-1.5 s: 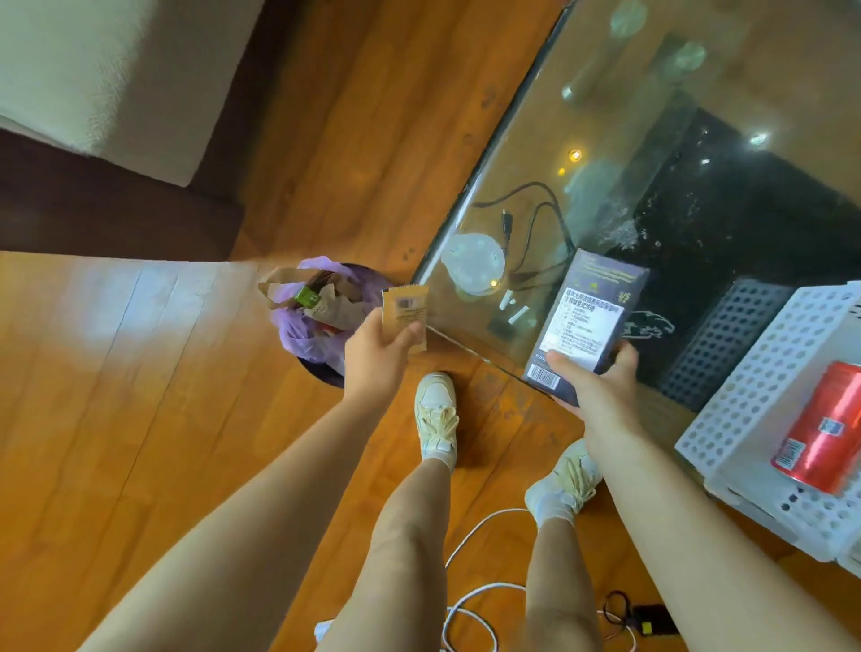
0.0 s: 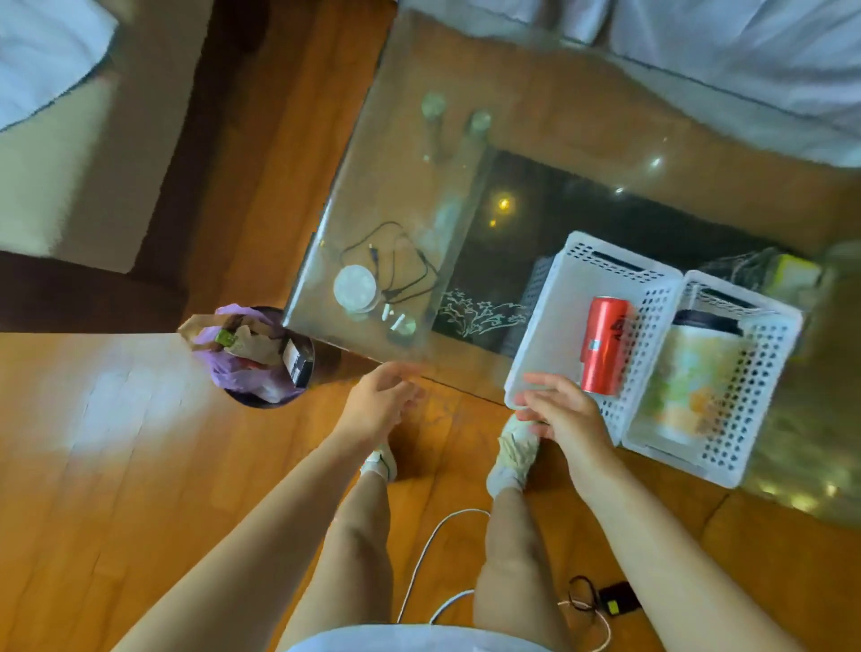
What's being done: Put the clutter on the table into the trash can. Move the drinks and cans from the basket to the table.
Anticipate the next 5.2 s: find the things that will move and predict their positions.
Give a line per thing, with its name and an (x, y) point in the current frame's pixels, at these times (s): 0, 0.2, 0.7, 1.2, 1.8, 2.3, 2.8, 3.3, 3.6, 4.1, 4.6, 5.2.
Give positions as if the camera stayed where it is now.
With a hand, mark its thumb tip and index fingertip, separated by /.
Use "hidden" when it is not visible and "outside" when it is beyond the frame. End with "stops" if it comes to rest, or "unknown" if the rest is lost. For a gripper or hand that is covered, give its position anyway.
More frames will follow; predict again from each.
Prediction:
red cola can: (605, 345) (605, 345) (605, 345) (621, 346) (541, 391) (210, 454) (196, 396) (237, 365) (251, 359) (251, 359) (251, 359) hidden
paper cup with black lid: (691, 376) (691, 376) (691, 376) (705, 382) (687, 404) (318, 405) (230, 346) (256, 321) (251, 328) (251, 328) (251, 328) hidden
left hand: (409, 382)/(423, 371) (543, 379)/(556, 368) (632, 344)/(586, 310) (628, 343)/(628, 331) (554, 392)/(522, 353) (202, 449)/(168, 431) (214, 403)/(175, 388) (246, 371)/(219, 359) (257, 381)/(226, 382) (141, 528)/(153, 512) outside outside
right hand: (520, 397)/(518, 379) (671, 417)/(668, 398) (709, 379)/(748, 362) (691, 375)/(726, 354) (670, 414)/(706, 363) (298, 433)/(334, 358) (228, 385)/(238, 323) (243, 350)/(264, 304) (277, 363)/(281, 318) (243, 424)/(236, 418) (90, 564)/(91, 579) outside

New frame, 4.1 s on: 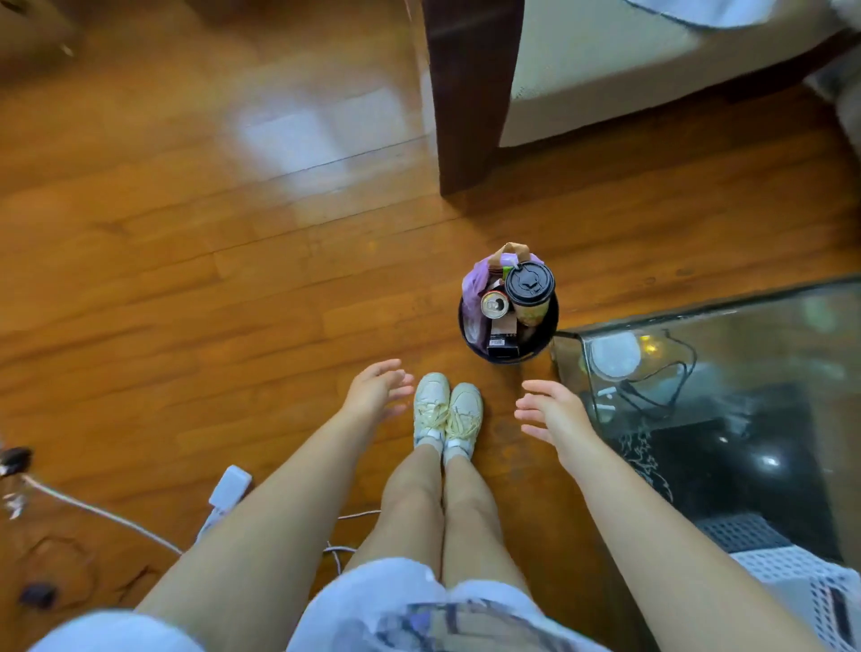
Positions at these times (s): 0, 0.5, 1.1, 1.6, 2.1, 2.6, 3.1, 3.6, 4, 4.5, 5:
left hand: (398, 374)/(401, 364) (222, 527)/(244, 508) outside outside outside outside outside outside outside outside outside
right hand: (527, 400)/(521, 385) (456, 435)/(447, 445) (22, 305)/(18, 314) outside outside outside outside outside outside outside outside

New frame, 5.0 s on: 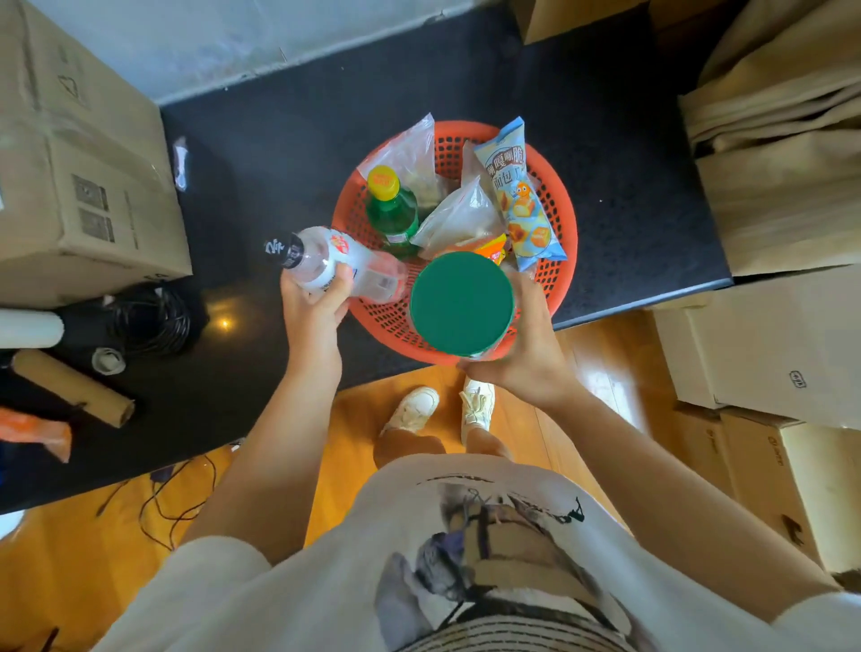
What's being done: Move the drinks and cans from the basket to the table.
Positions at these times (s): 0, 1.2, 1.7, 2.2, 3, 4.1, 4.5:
pink and white drink bottle with black cap: (336, 263) outside outside outside outside outside outside
clear jar with green lid: (463, 305) outside outside outside outside outside outside
left hand: (350, 270)/(319, 244) outside outside outside outside outside outside
right hand: (456, 367)/(486, 280) outside outside outside outside outside outside

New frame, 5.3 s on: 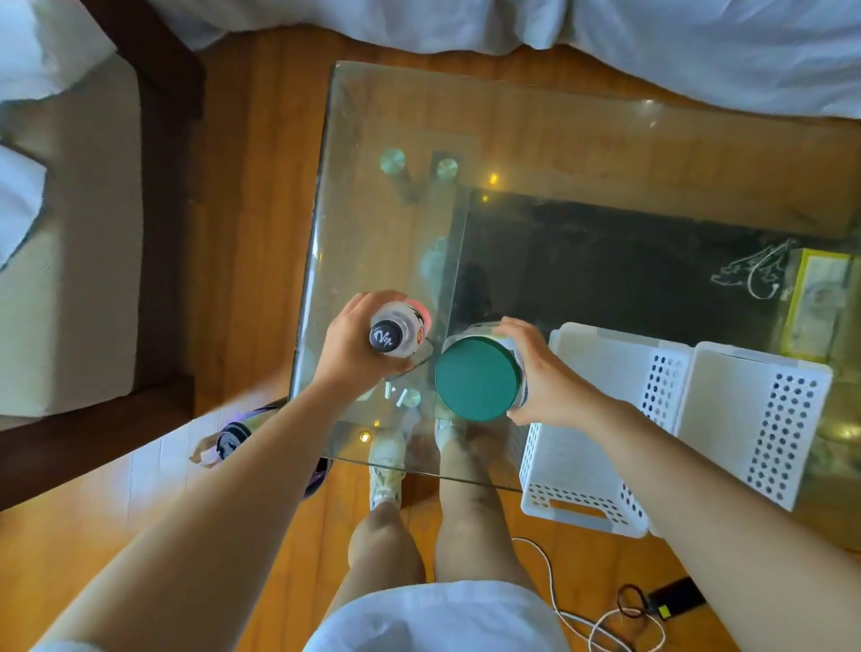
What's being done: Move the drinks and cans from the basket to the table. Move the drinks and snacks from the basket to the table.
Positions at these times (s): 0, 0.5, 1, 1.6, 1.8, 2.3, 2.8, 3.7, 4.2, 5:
clear jar with green lid: (480, 374) (497, 357) stops
left hand: (416, 364)/(402, 300) (423, 364)/(381, 277) (360, 440)/(355, 417) outside outside outside outside outside outside outside
right hand: (502, 420)/(491, 326) (504, 402)/(523, 313) (510, 428)/(547, 373) outside outside outside outside outside outside outside

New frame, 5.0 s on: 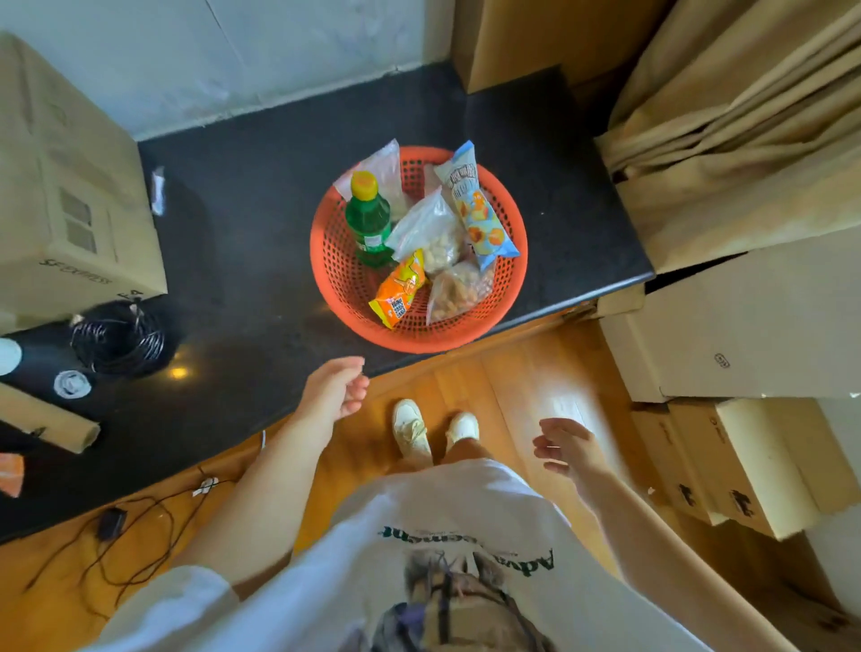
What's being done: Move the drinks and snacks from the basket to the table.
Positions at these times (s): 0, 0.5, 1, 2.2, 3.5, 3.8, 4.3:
green soda bottle with yellow cap: (369, 219) (369, 219) (367, 216) (552, 446) outside hidden hidden
light blue snack bag: (475, 206) (472, 203) (470, 205) (591, 572) outside outside outside
left hand: (359, 363)/(365, 359) (383, 240)/(339, 209) (395, 240)/(362, 206) (554, 484)/(567, 435) unknown
right hand: (546, 432)/(539, 426) (491, 235)/(502, 221) (463, 218)/(484, 193) (570, 562)/(599, 551) outside outside unknown

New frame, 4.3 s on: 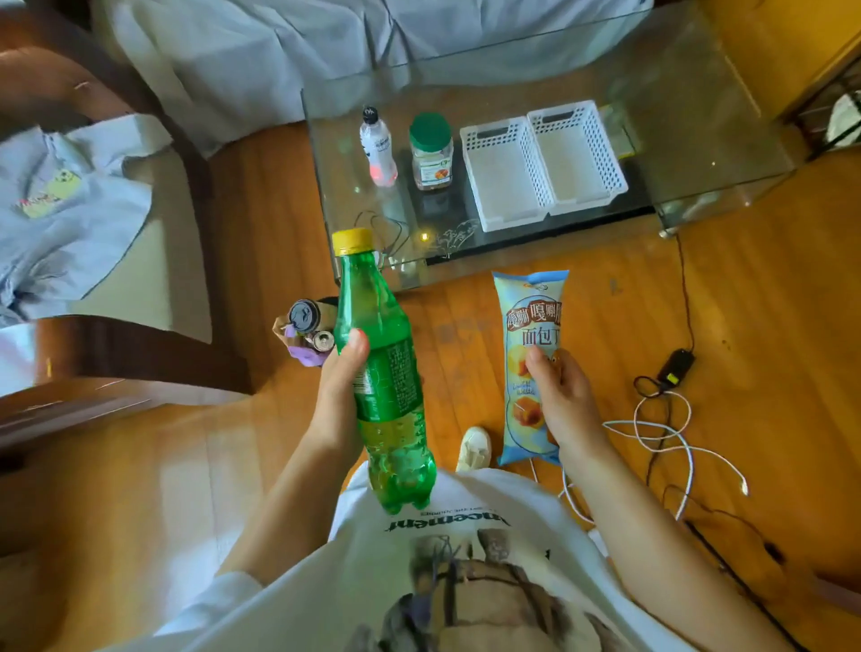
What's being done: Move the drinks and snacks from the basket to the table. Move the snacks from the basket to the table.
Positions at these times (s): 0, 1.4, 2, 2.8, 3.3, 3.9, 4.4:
green soda bottle with yellow cap: (382, 374) (375, 184) (377, 193) (377, 193) hidden hidden hidden
light blue snack bag: (531, 368) (419, 192) (413, 195) (413, 195) hidden hidden hidden
left hand: (378, 338)/(411, 344) (398, 186)/(375, 177) (395, 192)/(353, 191) (385, 383)/(389, 383) (464, 632)/(472, 612) outside outside
right hand: (528, 347)/(524, 354) (420, 201)/(423, 195) (436, 193)/(438, 190) (374, 246)/(372, 255) (311, 442)/(317, 444) (221, 592)/(226, 588) outside

